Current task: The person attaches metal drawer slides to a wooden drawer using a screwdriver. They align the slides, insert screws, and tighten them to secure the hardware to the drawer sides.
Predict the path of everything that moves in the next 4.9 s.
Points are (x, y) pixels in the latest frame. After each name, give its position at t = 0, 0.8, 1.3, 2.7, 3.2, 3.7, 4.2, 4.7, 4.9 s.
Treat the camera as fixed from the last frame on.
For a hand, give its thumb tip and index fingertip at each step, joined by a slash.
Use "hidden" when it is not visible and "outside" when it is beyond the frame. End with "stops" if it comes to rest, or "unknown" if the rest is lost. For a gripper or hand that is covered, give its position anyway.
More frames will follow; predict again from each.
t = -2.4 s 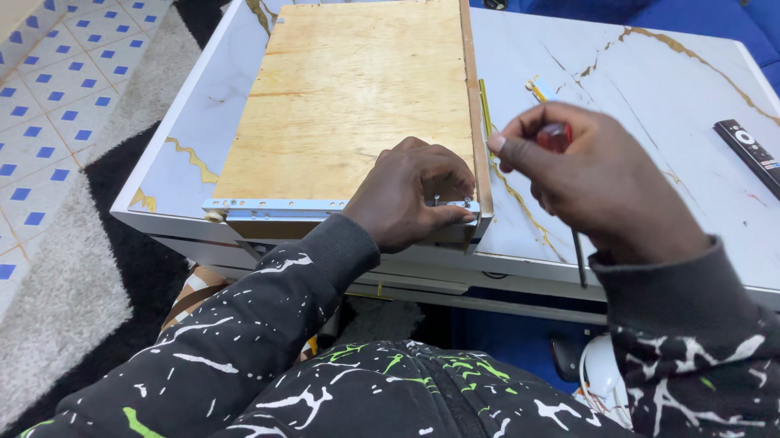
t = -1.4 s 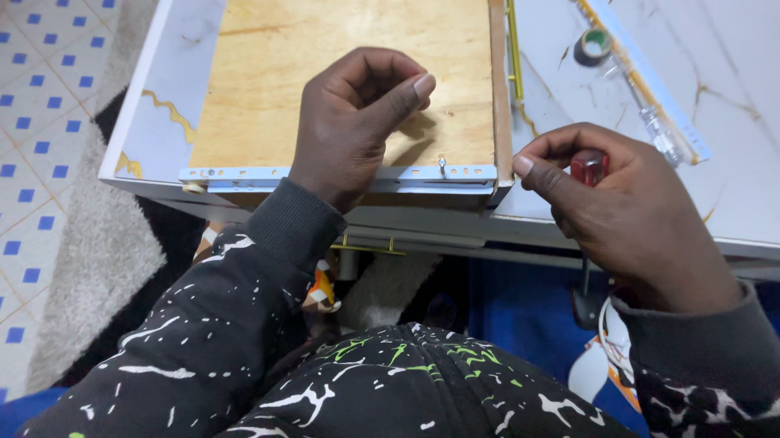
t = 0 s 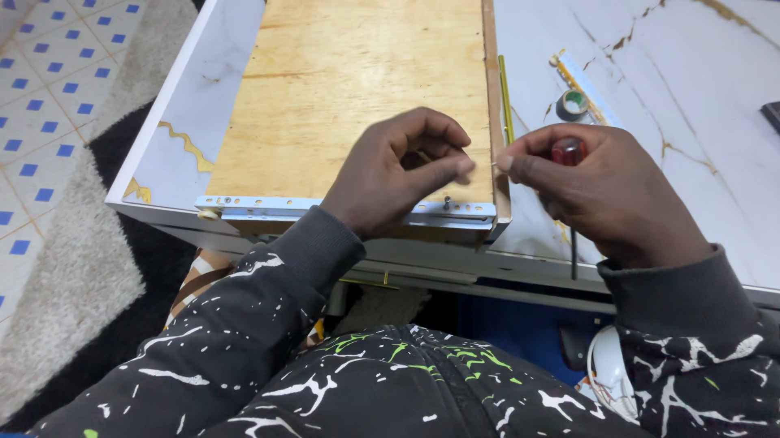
red-handled screwdriver: (569, 183) (535, 187) (527, 176) (550, 195) (579, 121) (545, 146) (535, 150) (545, 134) (526, 133)
small metal screw: (494, 164) (476, 211) (474, 209) (473, 204) (477, 202) (476, 205) (477, 209) (482, 205) (484, 207)
left hand: (472, 168)/(466, 144) (472, 230)/(454, 197) (471, 230)/(452, 197) (469, 211)/(458, 204) (468, 210)/(458, 204) (470, 213)/(466, 201) (478, 221)/(467, 209) (478, 216)/(471, 205) (480, 218)/(475, 203)
right hand: (506, 158)/(502, 168) (476, 205)/(492, 216) (477, 200)/(493, 209) (479, 203)/(526, 181) outside/(682, 57) outside/(617, 83) outside/(595, 91) (603, 27)/(538, 79) outside/(553, 71)

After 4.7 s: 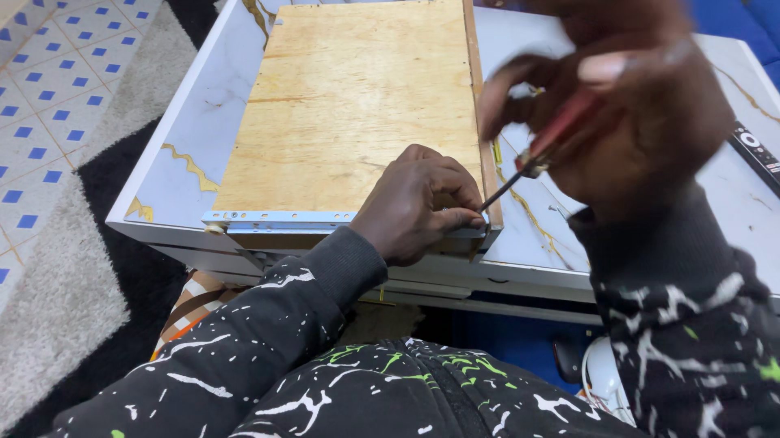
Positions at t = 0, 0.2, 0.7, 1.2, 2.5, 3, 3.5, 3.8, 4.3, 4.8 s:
red-handled screwdriver: (545, 146) (527, 146) (541, 141) (524, 152) (509, 153) (503, 155) (518, 116) (495, 158) (517, 124) (500, 175)
left hand: (478, 224)/(471, 215) (480, 226)/(476, 212) (487, 225)/(474, 217) (491, 229)/(477, 217) (491, 218)/(482, 211) (482, 217)/(486, 211) (483, 215)/(485, 208) (472, 225)/(486, 206) (483, 218)/(487, 211) (483, 222)/(479, 211)
right hand: (593, 58)/(538, 100) (586, 13)/(550, 94) (636, 36)/(583, 78) outside/(572, 65) outside/(558, 76) (551, 17)/(552, 87) outside/(515, 66) outside/(529, 94) outside/(516, 65) (549, 9)/(531, 107)

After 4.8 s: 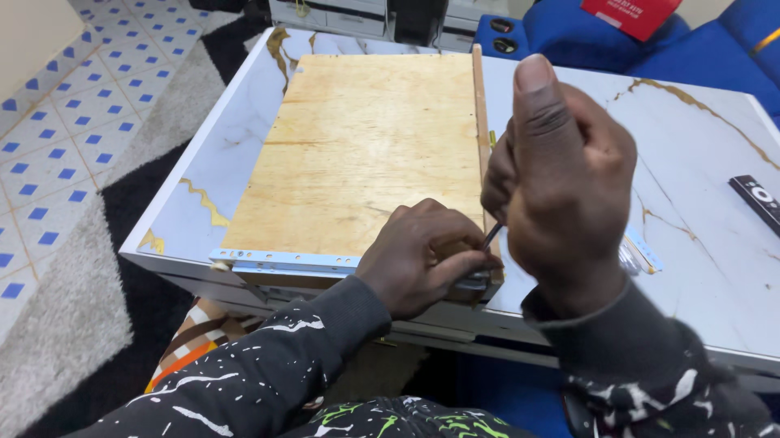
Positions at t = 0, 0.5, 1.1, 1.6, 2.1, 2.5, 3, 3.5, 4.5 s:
red-handled screwdriver: (497, 227) (492, 232) (526, 168) (502, 226) (560, 186) (611, 202) (601, 268) (534, 275) hidden
left hand: (486, 262)/(482, 249) (473, 256)/(480, 244) (484, 251)/(486, 246) (486, 262)/(482, 246) (481, 279)/(476, 227) (474, 268)/(469, 261) (441, 193)/(441, 186) (440, 196)/(443, 187) (452, 200)/(453, 192)
right hand: (541, 74)/(528, 159) (493, 103)/(508, 173) (560, 34)/(538, 118) (554, 82)/(547, 161) (666, 81)/(642, 137) (753, 107)/(716, 170) (675, 143)/(659, 202) (483, 244)/(499, 233) (458, 252)/(462, 243)

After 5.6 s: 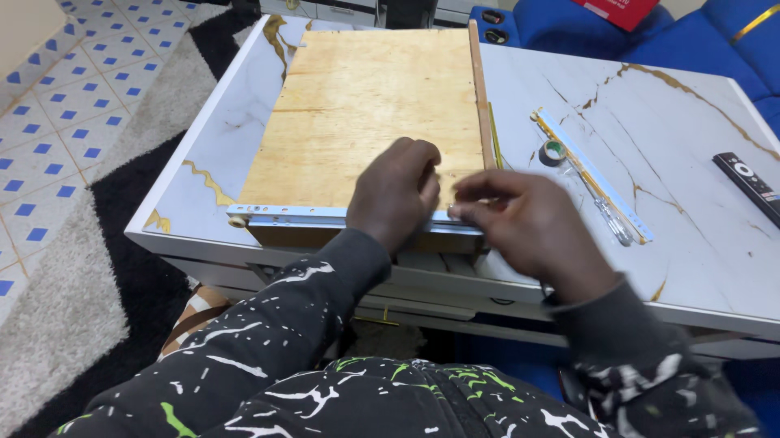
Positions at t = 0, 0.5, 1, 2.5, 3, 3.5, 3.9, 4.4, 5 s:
red-handled screwdriver: (500, 204) (539, 128) (506, 152) (447, 141) (463, 151) (455, 156) (462, 127) (475, 133) (519, 122)
left hand: (434, 175)/(432, 161) (425, 163)/(423, 161) (435, 188)/(443, 177) (453, 219)/(442, 209) stops
right hand: (456, 203)/(456, 187) (653, 12)/(610, 75) (601, 28)/(554, 87) (441, 54)/(456, 64) (487, 33)/(475, 65) (479, 55)/(466, 77) (508, 36)/(440, 88) (512, 44)/(453, 92) (443, 112)/(452, 119)

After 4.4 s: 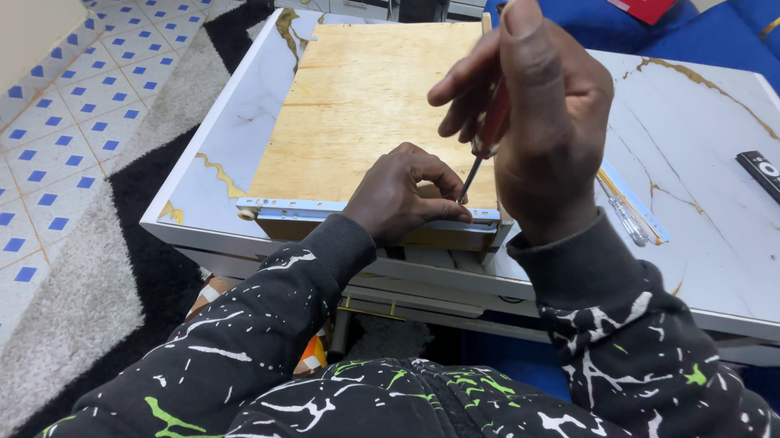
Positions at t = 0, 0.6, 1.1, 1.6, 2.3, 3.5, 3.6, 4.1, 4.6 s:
red-handled screwdriver: (490, 128) (536, 118) (502, 179) (511, 181) (636, 236) (502, 172) stops
long silver screw: (461, 203) (459, 203) (447, 184) (455, 193) hidden hidden hidden hidden hidden
short metal screw: hidden hidden hidden hidden (592, 239) (447, 176) (446, 181) (449, 195) (452, 196)
left hand: (466, 219)/(454, 203) (465, 216)/(453, 204) (454, 192)/(450, 186) (456, 202)/(450, 192) (439, 159)/(424, 157) (443, 175)/(433, 150) (444, 180)/(432, 155) (448, 195)/(426, 177) (450, 197)/(430, 176)
right hand: (532, 34)/(468, 85) (458, 106)/(466, 113) (454, 184)/(466, 195) (465, 191)/(469, 194) (594, 234)/(611, 238) (454, 177)/(461, 181) (451, 180)/(460, 183) (457, 193)/(466, 195) (456, 187)/(465, 203)

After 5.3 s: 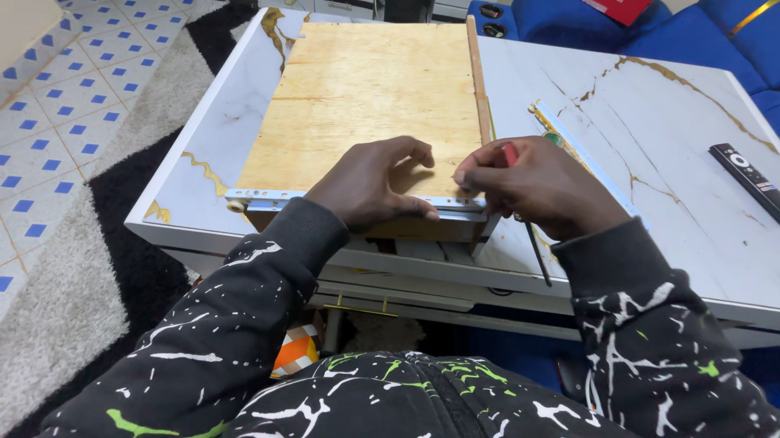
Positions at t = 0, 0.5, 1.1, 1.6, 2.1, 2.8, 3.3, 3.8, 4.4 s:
red-handled screwdriver: (519, 189) (501, 175) (487, 163) (481, 166) (480, 174) (541, 133) (505, 134) (498, 139) (476, 108)
short metal screw: (461, 186) (456, 199) (451, 199) (451, 204) (453, 204) (451, 192) stops
left hand: (432, 219)/(424, 165) (437, 209)/(427, 166) (434, 212)/(425, 171) (436, 213)/(426, 172) (436, 214)/(426, 171) (456, 210)/(442, 190) (459, 201)/(448, 193) stops
right hand: (463, 179)/(463, 186) (450, 197)/(473, 200) (457, 190)/(468, 199) (453, 193)/(470, 204) (453, 196)/(476, 209) outside/(594, 52) (570, 13)/(546, 75) (574, 24)/(546, 79) (491, 18)/(474, 34)

